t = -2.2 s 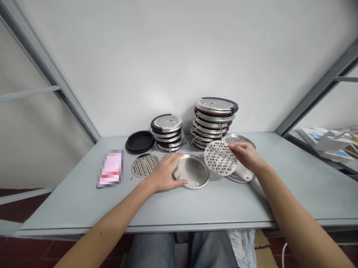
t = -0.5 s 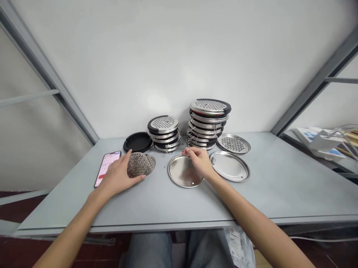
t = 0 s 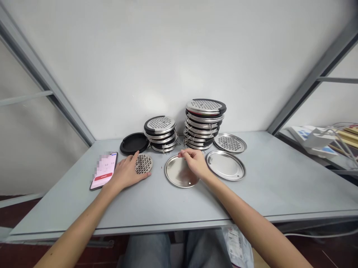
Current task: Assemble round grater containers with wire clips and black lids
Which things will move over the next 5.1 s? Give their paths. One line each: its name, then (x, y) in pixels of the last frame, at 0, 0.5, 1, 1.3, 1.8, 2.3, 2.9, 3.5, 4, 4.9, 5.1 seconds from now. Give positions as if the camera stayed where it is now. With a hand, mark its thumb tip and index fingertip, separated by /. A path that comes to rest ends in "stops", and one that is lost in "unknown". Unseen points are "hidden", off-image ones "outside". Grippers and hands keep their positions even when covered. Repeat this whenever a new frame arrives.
round steel tray: (182, 171) (182, 171) (182, 171) (183, 171) (183, 169) (184, 165) (219, 161) (228, 161) (227, 165) (223, 166) (223, 166)
left hand: (149, 172)/(138, 151) (150, 173)/(137, 151) (165, 170)/(167, 161) (179, 192)/(183, 161) (178, 184)/(177, 175) (177, 185)/(176, 168) (172, 171)/(174, 159) (169, 167)/(172, 160) (168, 165)/(171, 162) stops
right hand: (182, 151)/(179, 158) (182, 150)/(179, 158) (189, 147)/(187, 152) (189, 152)/(186, 154) (186, 155)/(183, 152) (189, 147)/(188, 144) (223, 143)/(222, 142) (234, 148)/(234, 148) (233, 151)/(233, 151) (232, 154)/(229, 153) (231, 155)/(228, 154)

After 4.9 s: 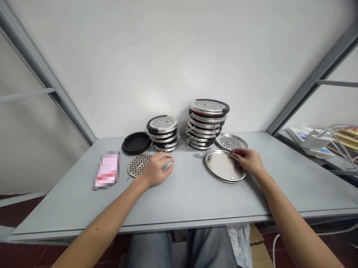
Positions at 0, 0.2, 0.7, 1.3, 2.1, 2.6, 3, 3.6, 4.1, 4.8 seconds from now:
wire clip: (197, 156) (197, 156) (197, 156) (197, 156) (197, 156) (197, 156) (197, 156) (197, 156) (189, 159) (179, 162)
left hand: (173, 164)/(175, 162) (172, 164)/(175, 162) (172, 163)/(175, 162) (170, 165)/(175, 164) (146, 146)/(144, 138) (142, 151)/(140, 148) (141, 149)/(140, 147) (172, 166)/(174, 166) (168, 162)/(170, 166) (169, 163)/(170, 166)
right hand: (233, 154)/(230, 153) (233, 155)/(230, 154) (234, 148)/(233, 148) (178, 157)/(176, 157) (183, 159)/(181, 157) (182, 160)/(181, 158) (182, 160)/(181, 158) (179, 162)/(175, 157) (188, 158)/(187, 158) (181, 160)/(184, 155)

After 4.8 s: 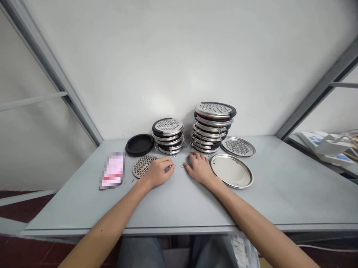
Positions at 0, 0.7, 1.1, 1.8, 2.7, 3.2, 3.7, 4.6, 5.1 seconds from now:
wire clip: (184, 165) (184, 166) (184, 166) (184, 166) (184, 167) (186, 164) (190, 164) (197, 164) hidden
right hand: (186, 163)/(189, 158) (188, 161)/(194, 156) (189, 160)/(195, 157) (188, 159)/(193, 157) (184, 166)/(185, 161) (188, 165)/(185, 165) (196, 160)/(195, 158) (211, 158)/(206, 155) (209, 164)/(200, 163)

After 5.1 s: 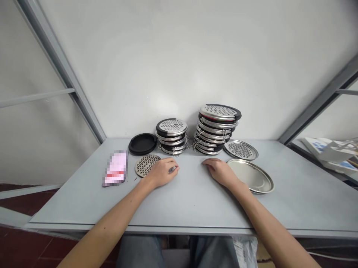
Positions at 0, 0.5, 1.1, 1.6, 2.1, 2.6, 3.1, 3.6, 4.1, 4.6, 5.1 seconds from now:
round steel grater container: (172, 126) (172, 126) (172, 126) (172, 126) (171, 126) (172, 126) (175, 133) (196, 162) (191, 168) (188, 169) (187, 165)
black lid with raised rim: (167, 127) (167, 127) (167, 127) (167, 127) (167, 128) (167, 128) (170, 136) (191, 167) (187, 173) (184, 173) (183, 168)
left hand: (178, 168)/(179, 169) (173, 168)/(179, 169) (175, 168)/(181, 169) (174, 166)/(179, 167) (176, 167)/(179, 169) (176, 167)/(179, 169) (176, 167)/(179, 168) (175, 168)/(177, 171) (174, 163)/(178, 164) (186, 193)/(189, 170) (186, 179)/(188, 167)
right hand: (211, 166)/(202, 165) (210, 167)/(204, 169) (199, 152)/(195, 148) (173, 138)/(174, 128) (174, 138)/(173, 127) (176, 134)/(173, 126) (186, 144)/(180, 134) (211, 175)/(205, 164) (204, 181)/(197, 171) (198, 186)/(194, 172) (198, 176)/(193, 163)

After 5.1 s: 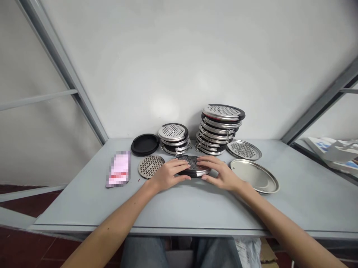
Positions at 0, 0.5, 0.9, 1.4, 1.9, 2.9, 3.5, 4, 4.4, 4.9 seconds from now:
round steel grater container: (191, 165) (195, 164) (195, 163) (195, 162) (196, 164) (207, 155) (198, 170) stops
black lid with raised rim: (187, 169) (188, 166) (188, 165) (184, 163) (183, 165) (173, 158) (146, 140) (165, 152) (182, 162) (185, 165)
wire clip: hidden hidden hidden hidden hidden (194, 158) (156, 128) (174, 139) (188, 148) (205, 159)
left hand: (191, 179)/(192, 167) (190, 175)/(192, 163) (190, 175)/(191, 163) (186, 170)/(187, 160) (188, 174)/(190, 160) (162, 150)/(162, 147) (128, 137)/(137, 142) unknown
right hand: (203, 177)/(197, 163) (200, 171)/(193, 163) (201, 170)/(194, 162) (207, 165)/(200, 159) (203, 171)/(197, 161) (219, 150)/(212, 150) (207, 182)/(199, 170) (200, 183)/(194, 172) (199, 170)/(199, 155) (205, 161)/(201, 157)

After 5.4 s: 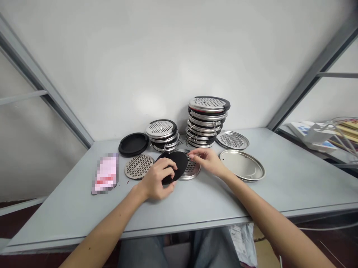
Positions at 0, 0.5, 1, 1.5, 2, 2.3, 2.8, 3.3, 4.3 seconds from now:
black lid with raised rim: (171, 166) (175, 167) (180, 165) (173, 161) (176, 166) (175, 167) (175, 168) (174, 168) (172, 166)
wire clip: (190, 155) (191, 153) (199, 153) (195, 152) (194, 157) (192, 157) (191, 158) (191, 158) (194, 157)
left hand: (173, 182)/(172, 181) (171, 167)/(170, 153) (166, 159)/(165, 154) (171, 175)/(173, 170) (177, 181)/(181, 177) (182, 186)/(189, 180) (183, 187)/(190, 181) (182, 185)/(189, 180) (180, 182)/(185, 175)
right hand: (190, 155)/(188, 157) (192, 154)/(190, 150) (200, 151)/(197, 149) (196, 152)/(194, 149) (197, 158)/(191, 159) (196, 159)/(191, 160) (194, 160)/(192, 159) (194, 160)/(190, 159) (195, 158)/(191, 155)

